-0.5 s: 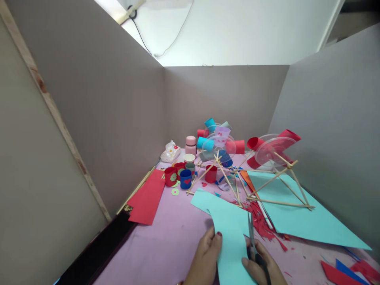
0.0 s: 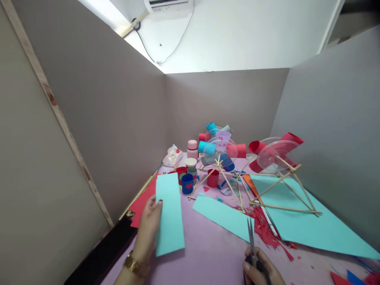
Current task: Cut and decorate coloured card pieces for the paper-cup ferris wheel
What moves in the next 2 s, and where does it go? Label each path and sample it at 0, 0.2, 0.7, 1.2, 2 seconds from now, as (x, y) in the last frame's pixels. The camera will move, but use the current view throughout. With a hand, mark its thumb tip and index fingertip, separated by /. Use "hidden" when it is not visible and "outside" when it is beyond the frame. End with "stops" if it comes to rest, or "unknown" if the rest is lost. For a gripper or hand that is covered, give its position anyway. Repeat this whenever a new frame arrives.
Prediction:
black-handled scissors: (255, 249) (255, 248) (254, 246) (262, 241) (276, 244)
stack of light blue card strips: (169, 212) (156, 212) (159, 211) stops
single light blue card strip: (223, 215) (223, 215) (234, 209) (239, 209) (268, 242)
left hand: (166, 200)/(164, 195) (154, 198)/(154, 193) (213, 212)/(214, 195) (227, 210)/(229, 204) (243, 238)/(241, 246)

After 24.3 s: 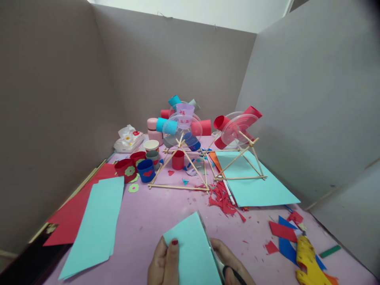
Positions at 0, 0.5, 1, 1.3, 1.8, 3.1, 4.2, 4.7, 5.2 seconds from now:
black-handled scissors: hidden hidden (229, 233) (226, 216) (235, 227) (238, 231) stops
stack of light blue card strips: (98, 223) (98, 223) (98, 223) (98, 223) (98, 223) (105, 220) (186, 264) (196, 253) (197, 278)
single light blue card strip: hidden hidden (194, 259) (190, 257) (177, 263) (170, 265) hidden hidden hidden

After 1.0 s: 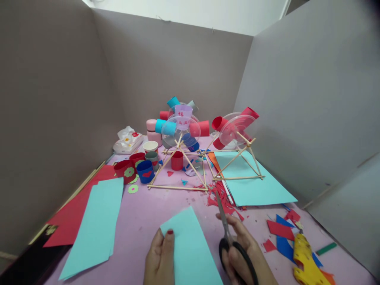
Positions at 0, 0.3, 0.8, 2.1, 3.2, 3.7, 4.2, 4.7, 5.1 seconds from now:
black-handled scissors: (227, 232) (225, 216) (233, 226) (237, 230) stops
stack of light blue card strips: (98, 224) (98, 224) (98, 224) (104, 221) (184, 263) (194, 251) (195, 276) (173, 259) (186, 264)
single light blue card strip: (193, 257) (188, 255) (176, 261) (169, 264) hidden hidden hidden hidden hidden
left hand: (176, 227)/(177, 225) (171, 219)/(175, 222) (154, 216)/(155, 231) (98, 219)/(84, 211) (181, 267)/(185, 247) outside/(200, 254) outside/(209, 284) (179, 279)/(198, 272) outside/(195, 284)
right hand: (222, 247)/(213, 219) (230, 229)/(223, 215) (246, 237)/(230, 223) (170, 265)/(166, 257) outside/(186, 251) outside outside outside outside

